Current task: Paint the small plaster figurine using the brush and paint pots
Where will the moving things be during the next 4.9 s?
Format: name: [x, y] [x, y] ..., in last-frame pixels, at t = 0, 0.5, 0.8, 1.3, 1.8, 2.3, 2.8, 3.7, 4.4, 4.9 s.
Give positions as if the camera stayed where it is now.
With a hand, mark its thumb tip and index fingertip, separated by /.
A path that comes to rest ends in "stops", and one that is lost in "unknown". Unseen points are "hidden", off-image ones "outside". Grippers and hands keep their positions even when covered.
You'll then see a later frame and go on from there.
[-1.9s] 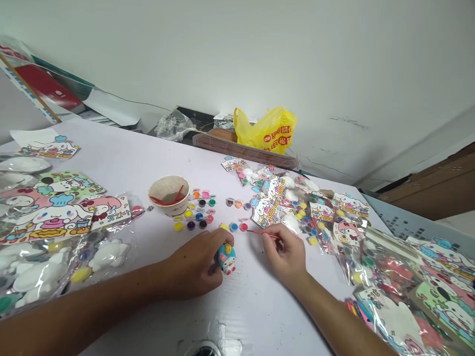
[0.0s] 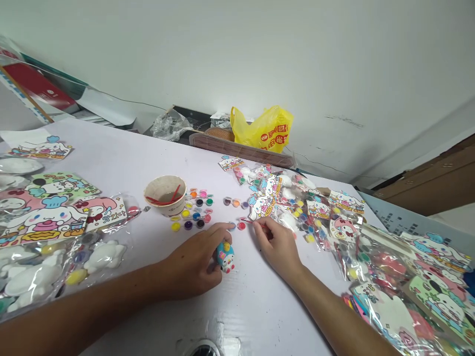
thin red paintbrush: [258, 223] [258, 223] [261, 234] [251, 245] [250, 246] [249, 245] [250, 245] [249, 246] [250, 247] [259, 225]
right hand: [256, 223]/[255, 231] [256, 225]/[255, 232] [259, 235]/[257, 240] [250, 247]/[247, 251] [249, 250]/[247, 252] [248, 248]/[244, 250] [249, 249]/[245, 251] [248, 250]/[245, 253] [249, 250]/[247, 254] [259, 227]/[260, 234]

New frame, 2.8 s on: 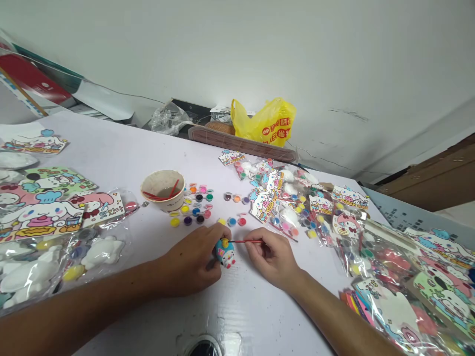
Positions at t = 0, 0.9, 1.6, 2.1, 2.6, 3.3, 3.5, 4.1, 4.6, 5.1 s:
thin red paintbrush: [251, 241] [250, 242] [251, 243] [260, 221] [259, 220] [259, 219] [258, 219] [258, 219] [255, 241] [252, 242]
right hand: [250, 245]/[246, 248] [249, 246]/[246, 249] [249, 247]/[248, 250] [260, 223]/[261, 230] [258, 222]/[258, 229] [258, 219]/[255, 224] [257, 220]/[255, 225] [258, 221]/[257, 228] [254, 242]/[251, 246] [251, 245]/[247, 248]

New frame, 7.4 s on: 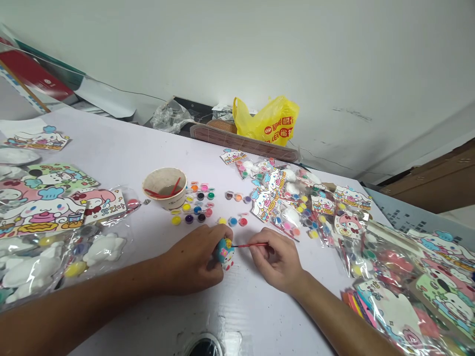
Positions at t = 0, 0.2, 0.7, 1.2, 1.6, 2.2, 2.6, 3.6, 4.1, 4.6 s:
thin red paintbrush: [255, 244] [262, 230] [266, 222] [265, 223] [261, 218] [259, 217] [259, 217] [260, 235] stops
left hand: [210, 266]/[229, 248] [210, 264]/[230, 244] [210, 262]/[231, 246] [212, 261]/[230, 243] [213, 259]/[232, 236] [212, 259]/[233, 232] [212, 258]/[234, 228] [212, 256]/[231, 239] [215, 255]/[233, 237] [219, 255]/[232, 233]
right hand: [253, 248]/[250, 252] [263, 231]/[261, 236] [265, 222]/[268, 232] [263, 221]/[265, 231] [259, 221]/[258, 227] [258, 219]/[256, 223] [258, 219]/[255, 223] [256, 233]/[256, 241] [253, 234]/[252, 241] [253, 233]/[252, 240]

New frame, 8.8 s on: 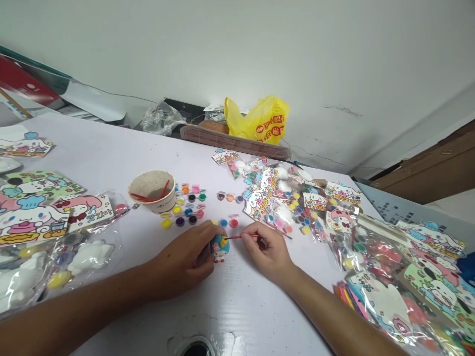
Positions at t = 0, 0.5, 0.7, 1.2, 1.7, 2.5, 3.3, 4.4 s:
thin red paintbrush: [248, 236] [249, 236] [249, 234] [249, 234] [249, 237] [248, 236] [255, 218] [250, 218]
left hand: [208, 258]/[225, 245] [208, 258]/[224, 246] [208, 257]/[225, 245] [208, 257]/[225, 244] [207, 258]/[223, 249] [207, 259]/[224, 248] [206, 258]/[221, 249] [209, 255]/[217, 251]
right hand: [243, 235]/[243, 244] [243, 235]/[243, 243] [244, 234]/[244, 242] [245, 235]/[244, 242] [245, 237]/[245, 245] [244, 236]/[245, 244] [256, 218]/[257, 228] [249, 218]/[247, 224]

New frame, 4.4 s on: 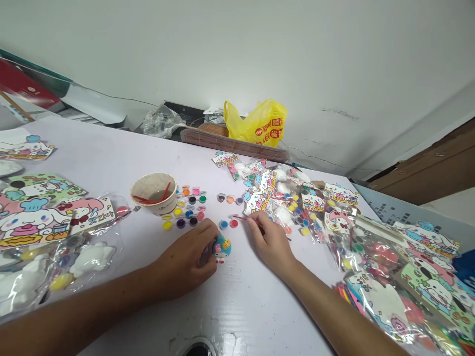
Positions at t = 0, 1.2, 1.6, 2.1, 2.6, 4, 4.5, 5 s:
thin red paintbrush: [250, 220] [251, 220] [253, 230] [249, 237] [245, 236] stops
right hand: [249, 219]/[247, 225] [250, 220]/[248, 227] [252, 231]/[250, 237] [247, 238]/[246, 244] [242, 239]/[239, 241] stops

